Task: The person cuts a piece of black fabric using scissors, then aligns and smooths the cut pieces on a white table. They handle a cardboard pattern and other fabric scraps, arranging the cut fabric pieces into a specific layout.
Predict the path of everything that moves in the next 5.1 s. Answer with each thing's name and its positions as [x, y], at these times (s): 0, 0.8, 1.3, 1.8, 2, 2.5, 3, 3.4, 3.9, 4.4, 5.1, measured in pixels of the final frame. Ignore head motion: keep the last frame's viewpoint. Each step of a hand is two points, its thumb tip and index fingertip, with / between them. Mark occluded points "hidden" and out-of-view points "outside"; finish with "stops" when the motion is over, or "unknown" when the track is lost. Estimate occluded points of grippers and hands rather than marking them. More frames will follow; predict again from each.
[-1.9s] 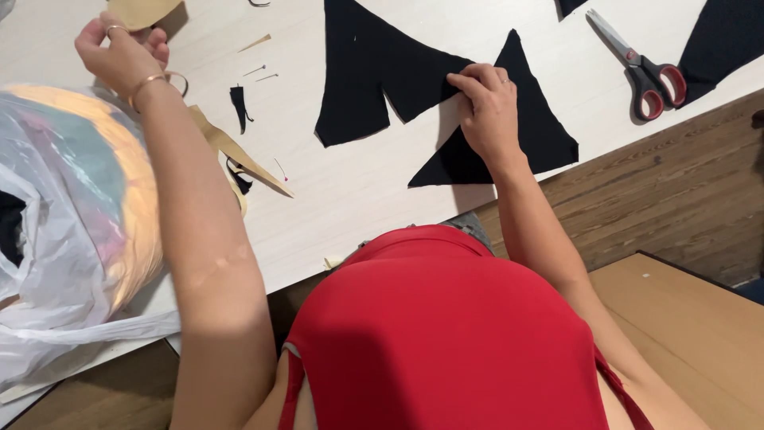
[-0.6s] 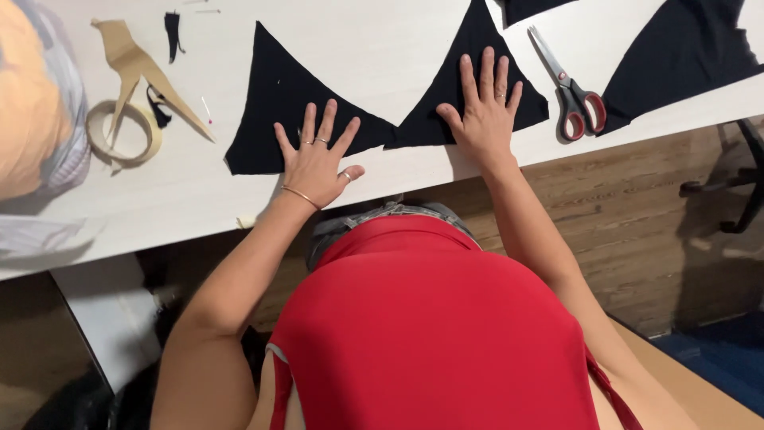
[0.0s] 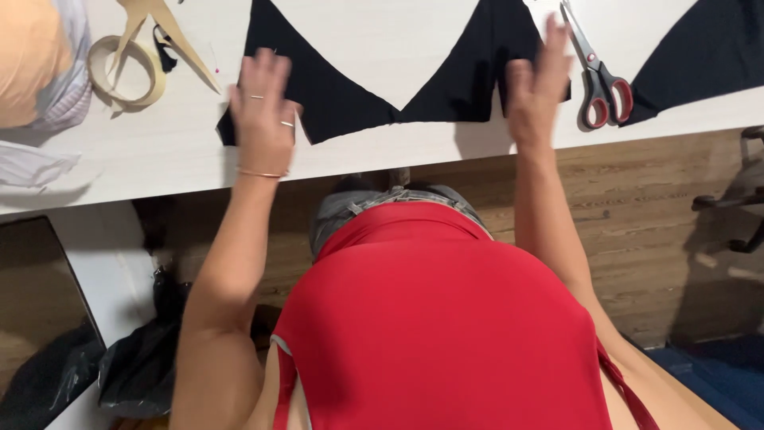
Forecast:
black triangular fabric piece: [301, 81] [324, 63] [333, 66] [333, 66] [333, 67] [337, 66] [339, 68] [338, 62] [339, 63] [331, 67] [331, 67]
left hand: [294, 107]/[287, 61] [343, 85]/[353, 47] [355, 89]/[365, 52] [367, 100]/[379, 77] [391, 137]/[397, 100] [377, 115]/[388, 82] [380, 120]/[391, 85] [427, 147]/[432, 108] [352, 113]/[328, 67] [330, 106]/[283, 72] [300, 109]/[257, 88]
right hand: [514, 60]/[543, 17] [426, 102]/[436, 97] [445, 109]/[456, 104] [442, 111]/[456, 99] [443, 110]/[455, 98] [450, 109]/[465, 97] [454, 113]/[463, 97] [451, 107]/[443, 104] [526, 106]/[544, 73] [560, 103]/[588, 71] [544, 106]/[563, 75]

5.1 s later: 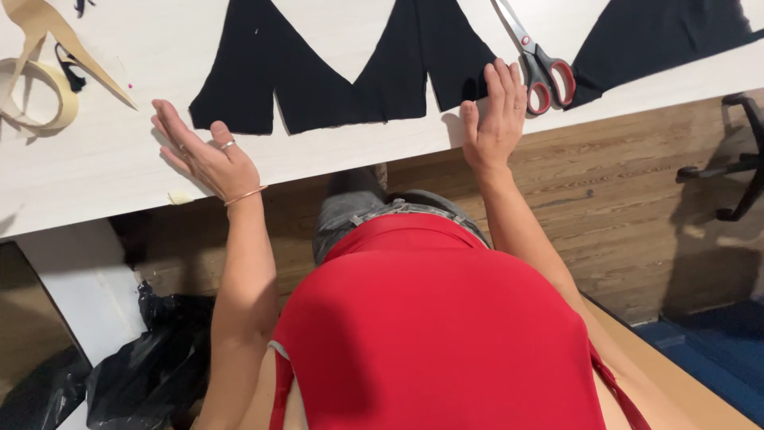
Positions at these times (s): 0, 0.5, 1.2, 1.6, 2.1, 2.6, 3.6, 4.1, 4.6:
left hand: [212, 124]/[164, 106] [213, 123]/[168, 105] [229, 129]/[217, 109] [224, 133]/[178, 113] [237, 130]/[221, 110] [239, 131]/[230, 113] [248, 133]/[236, 110] [358, 149]/[353, 113] [316, 104]/[292, 61]
right hand: [470, 102]/[488, 67] [465, 102]/[480, 72] [468, 103]/[477, 80] [471, 107]/[495, 73] [470, 108]/[481, 77] [472, 108]/[471, 84] [449, 128]/[443, 103] [392, 140]/[380, 125] [386, 120]/[383, 97]

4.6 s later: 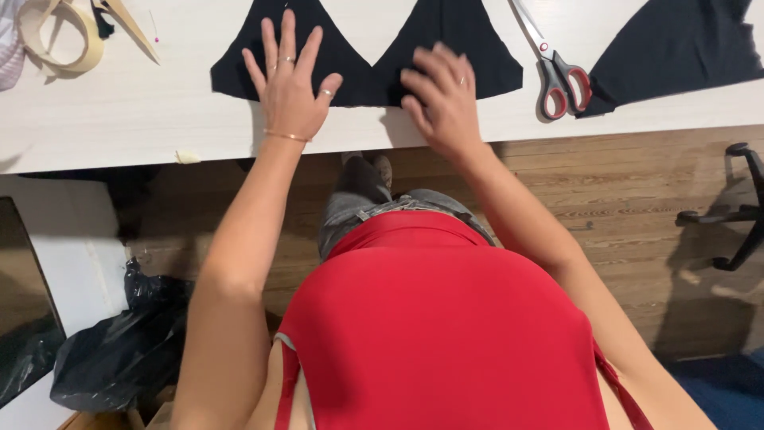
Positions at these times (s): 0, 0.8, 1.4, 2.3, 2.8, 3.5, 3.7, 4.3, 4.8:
left hand: [336, 78]/[319, 30] [359, 85]/[316, 25] [287, 67]/[229, 15] outside outside outside outside outside outside
right hand: [403, 98]/[403, 75] [382, 77]/[414, 15] [353, 60]/outside outside outside outside outside outside outside

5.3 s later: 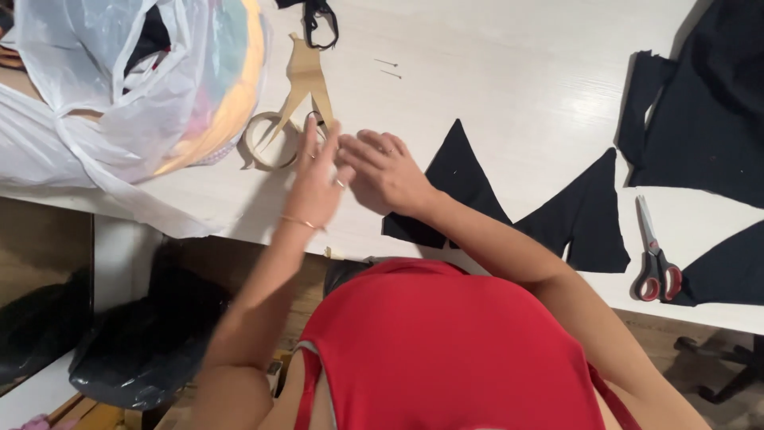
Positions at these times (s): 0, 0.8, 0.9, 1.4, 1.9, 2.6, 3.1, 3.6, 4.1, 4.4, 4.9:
black triangular fabric piece: [456, 189] [456, 189] [456, 189] [456, 189] [456, 189] [456, 189] [449, 197] [392, 127] [393, 117] [391, 117] [385, 117]
black triangular fabric piece: [581, 219] [581, 219] [581, 219] [581, 219] [581, 219] [581, 219] [586, 225] [535, 158] [531, 149] stops
forked cardboard offcut: [307, 79] [280, 9] outside outside outside stops
looped black fabric scrap: [319, 21] outside outside outside outside outside outside outside outside outside hidden
left hand: [350, 165]/[338, 120] [386, 27]/outside [390, 10]/outside outside outside [468, 177]/[472, 135] [507, 242]/[511, 199] [458, 176]/[459, 126] [482, 199]/[488, 148] [488, 204]/[491, 152] [552, 202]/[555, 159]
right hand: [360, 175]/[344, 155] [403, 97]/[423, 28] [412, 91]/[433, 24] [449, 42]/outside [393, 43]/outside [620, 212]/[653, 192] [514, 235]/[557, 190] [456, 164]/[502, 117] [571, 195]/[582, 176] [573, 204]/[593, 181] [682, 263]/[698, 250]

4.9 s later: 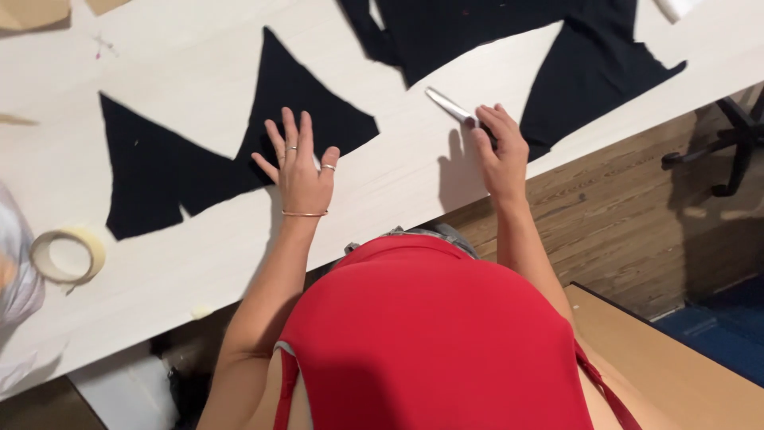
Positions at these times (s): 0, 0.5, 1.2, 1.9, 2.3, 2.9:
long black fabric strip: [368, 31] outside outside [174, 104] outside outside
left hand: [336, 150]/[305, 113] [352, 25]/[358, 10] outside [166, 66]/[155, 61] outside outside
right hand: [475, 129]/[478, 108] [614, 96]/[610, 83] [553, 76]/[549, 63] [488, 60]/[482, 49] [444, 63]/[438, 49] [639, 73]/[655, 67]

